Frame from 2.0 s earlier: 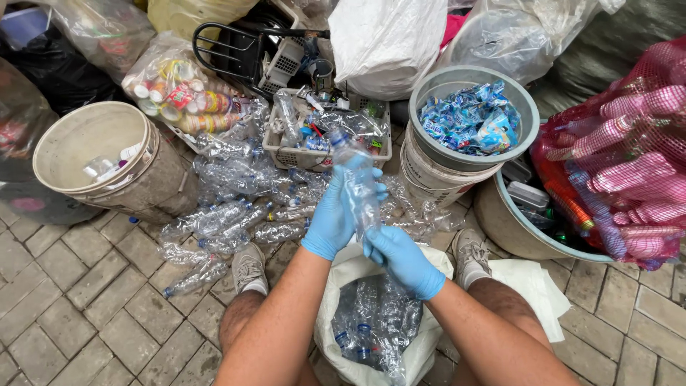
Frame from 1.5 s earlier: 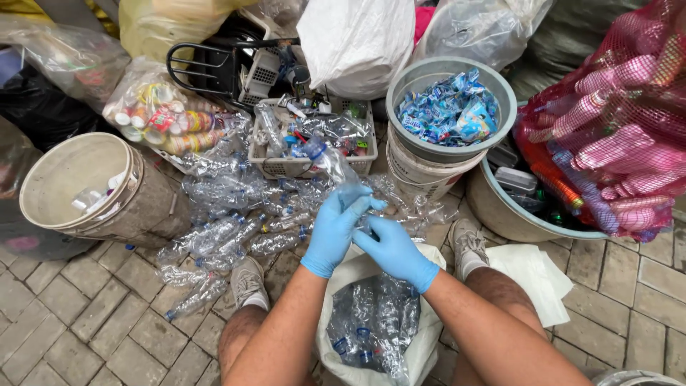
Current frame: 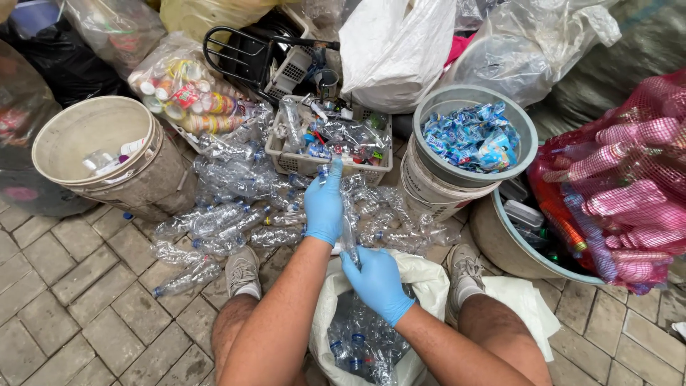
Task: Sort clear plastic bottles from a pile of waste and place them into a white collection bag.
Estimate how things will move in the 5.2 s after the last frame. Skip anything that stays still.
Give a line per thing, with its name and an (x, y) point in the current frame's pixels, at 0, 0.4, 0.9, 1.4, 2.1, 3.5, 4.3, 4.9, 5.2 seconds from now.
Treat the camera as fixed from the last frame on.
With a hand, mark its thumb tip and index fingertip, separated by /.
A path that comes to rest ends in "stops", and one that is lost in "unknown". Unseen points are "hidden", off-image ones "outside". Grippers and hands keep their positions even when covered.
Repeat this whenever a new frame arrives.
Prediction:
clear plastic bottle with blue neck: (345, 217) (356, 209) (361, 209) (384, 201) (409, 173) (368, 199) (398, 199) (417, 208) (429, 213)
left hand: (341, 159)/(338, 172) (362, 154)/(358, 164) (350, 162)/(361, 187) (383, 167)/(385, 162) (412, 222)/(409, 216) (353, 166)/(374, 177) (400, 198)/(404, 204) (409, 215)/(416, 217) (421, 220)/(410, 242)
right hand: (343, 255)/(355, 270) (356, 252)/(371, 269) (351, 257)/(375, 270) (363, 247)/(382, 267) (383, 231)/(384, 244) (363, 233)/(378, 236) (398, 214)/(404, 233) (415, 197)/(423, 225) (445, 186)/(429, 216)

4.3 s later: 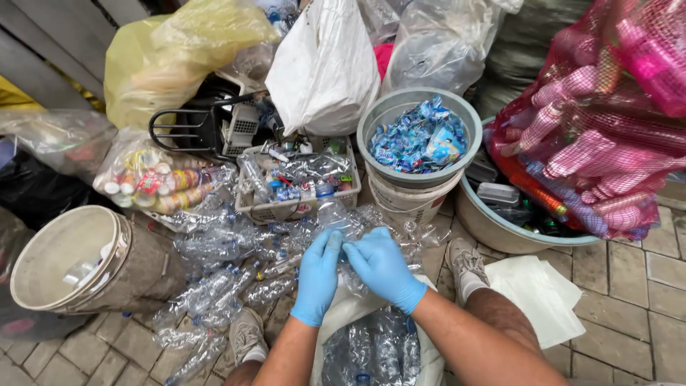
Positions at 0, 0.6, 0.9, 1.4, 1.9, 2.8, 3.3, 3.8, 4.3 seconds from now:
clear plastic bottle with blue neck: (340, 234) (362, 236) (373, 238) (372, 242) (371, 242) (357, 245) (356, 235) (338, 253) (358, 235)
left hand: (339, 233)/(348, 236) (354, 247)/(366, 244) (368, 247)/(367, 271) (365, 251)/(354, 277) (369, 260)/(363, 282) (361, 251)/(358, 271) (363, 248)/(366, 253) (328, 244)/(336, 240) (345, 244)/(346, 252)
right hand: (344, 248)/(357, 264) (356, 226)/(373, 251) (376, 208)/(373, 241) (383, 208)/(361, 222) (368, 209)/(365, 216) (356, 215)/(352, 223) (349, 223)/(353, 218) (328, 257)/(323, 234) (349, 230)/(356, 223)

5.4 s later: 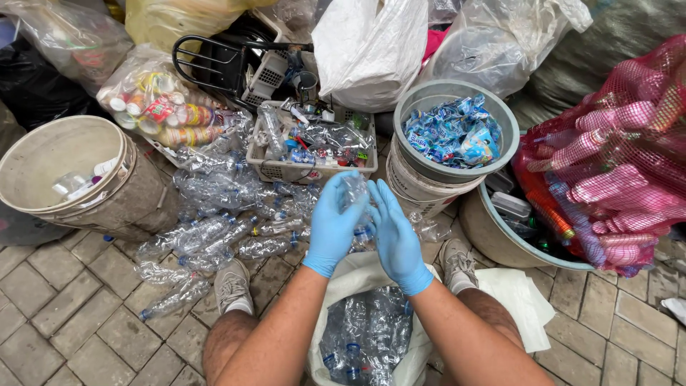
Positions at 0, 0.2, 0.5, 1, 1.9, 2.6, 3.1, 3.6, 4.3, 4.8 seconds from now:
clear plastic bottle with blue neck: (358, 200) (387, 213) (391, 221) (375, 236) (386, 224) (388, 242) (383, 231) (380, 216) (383, 208) (390, 218)
left hand: (371, 194)/(354, 170) (398, 210)/(392, 189) (374, 200)/(388, 188) (358, 196)/(378, 198) (383, 208)/(392, 197) (386, 214)/(387, 232) (379, 204)/(369, 228) (380, 208)/(371, 215) (367, 204)/(370, 230) (380, 213)/(384, 236)
right hand: (387, 208)/(380, 179) (405, 196)/(384, 187) (402, 189)/(385, 192) (370, 200)/(362, 207) (398, 208)/(386, 205) (399, 214)/(389, 225) (390, 204)/(377, 208) (389, 210)/(378, 215) (376, 204)/(394, 235) (389, 208)/(408, 234)

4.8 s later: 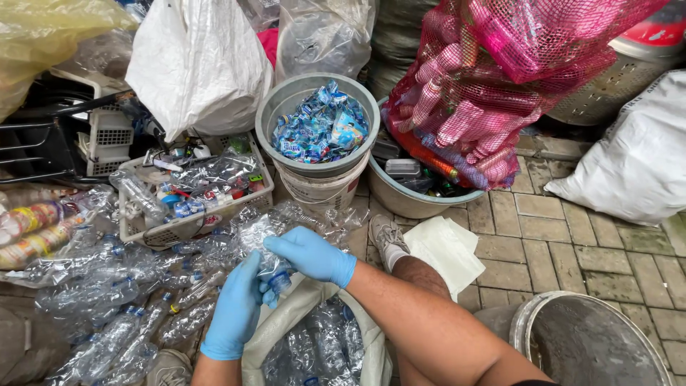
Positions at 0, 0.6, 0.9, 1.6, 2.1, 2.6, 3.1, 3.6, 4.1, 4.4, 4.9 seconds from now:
clear plastic bottle with blue neck: (267, 252) (267, 258) (264, 262) (260, 273) (285, 302) outside hidden hidden hidden hidden hidden
crumpled clear plastic bottle with blue neck: hidden hidden hidden hidden hidden hidden (252, 255) (252, 255) (252, 255) (246, 250) (230, 218)
white collection bag of bottles: (317, 341) (317, 341) (317, 341) (317, 341) (317, 341) (317, 341) (313, 356) (321, 349) (324, 342) (329, 343) (326, 363)
left hand: (258, 250)/(274, 269) (262, 248)/(254, 284) (257, 245)/(263, 241) (246, 250)/(259, 261) (207, 250)/(219, 239) (215, 250)/(229, 254) (205, 316)/(201, 325) (243, 290)/(251, 290) (248, 267)/(254, 259) (246, 261)/(249, 255) (221, 234)/(224, 233)
right hand: (264, 242)/(294, 257) (260, 235)/(282, 252) (253, 238)/(252, 238) (250, 247)/(251, 255) (267, 283)/(258, 289) (273, 322)/(268, 315) (289, 352)/(288, 333) (300, 371)/(299, 342) (298, 372)/(300, 347) (299, 375)/(301, 347) (296, 219)/(269, 256)

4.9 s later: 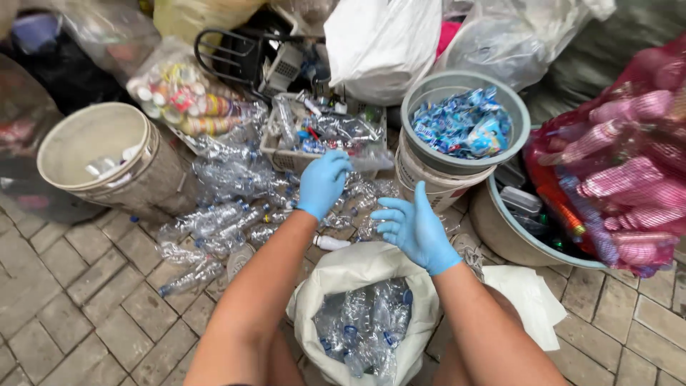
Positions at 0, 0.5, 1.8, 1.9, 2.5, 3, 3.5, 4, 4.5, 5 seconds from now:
crumpled clear plastic bottle with blue neck: (358, 161) (377, 237) (363, 173) (362, 175) (354, 196) (339, 203) (367, 218) (332, 209) (331, 209) (322, 218)
left hand: (346, 169)/(350, 169) (352, 272)/(359, 286) (368, 211)/(372, 233) (367, 211)/(372, 235) (339, 196)/(353, 192) (334, 205)/(335, 196) (382, 218)/(384, 189) (334, 186)/(334, 178) (318, 179)/(331, 165) (309, 170)/(318, 186)
right hand: (419, 182)/(378, 203) (389, 251)/(390, 254) (370, 213)/(365, 233) (370, 212)/(366, 237) (366, 228)/(368, 257) (350, 237)/(358, 266) (356, 222)/(357, 228) (367, 218)/(359, 235) (362, 235)/(364, 256) (346, 252)/(354, 267)

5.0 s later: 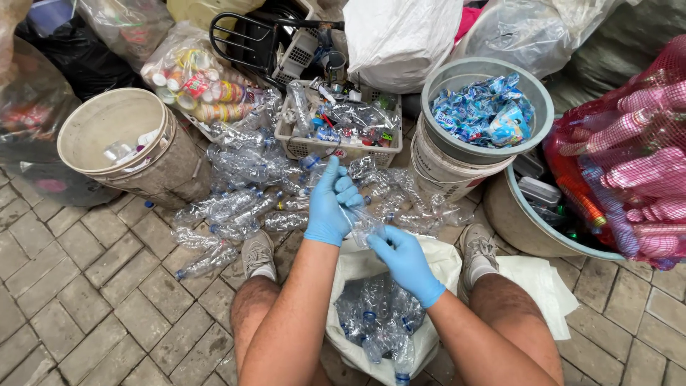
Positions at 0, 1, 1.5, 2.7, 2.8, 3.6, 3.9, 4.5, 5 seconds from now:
crumpled clear plastic bottle with blue neck: (345, 204) (355, 209) (357, 203) (396, 185) (394, 178) (355, 222) (353, 211) (345, 212) (389, 239)
left hand: (334, 155)/(342, 171) (360, 163)/(361, 177) (364, 157)/(361, 166) (418, 236)/(415, 231) (415, 228)/(407, 227) (344, 183)/(363, 202) (343, 178)/(359, 197) (310, 176)/(343, 198) (391, 200)/(387, 192)
right hand: (368, 239)/(376, 253) (352, 255)/(360, 272) (361, 248)/(373, 263) (379, 237)/(376, 252) (377, 238)/(373, 253) (360, 264)/(371, 255) (360, 248)/(365, 262) (363, 255)/(372, 263) (394, 229)/(394, 241)

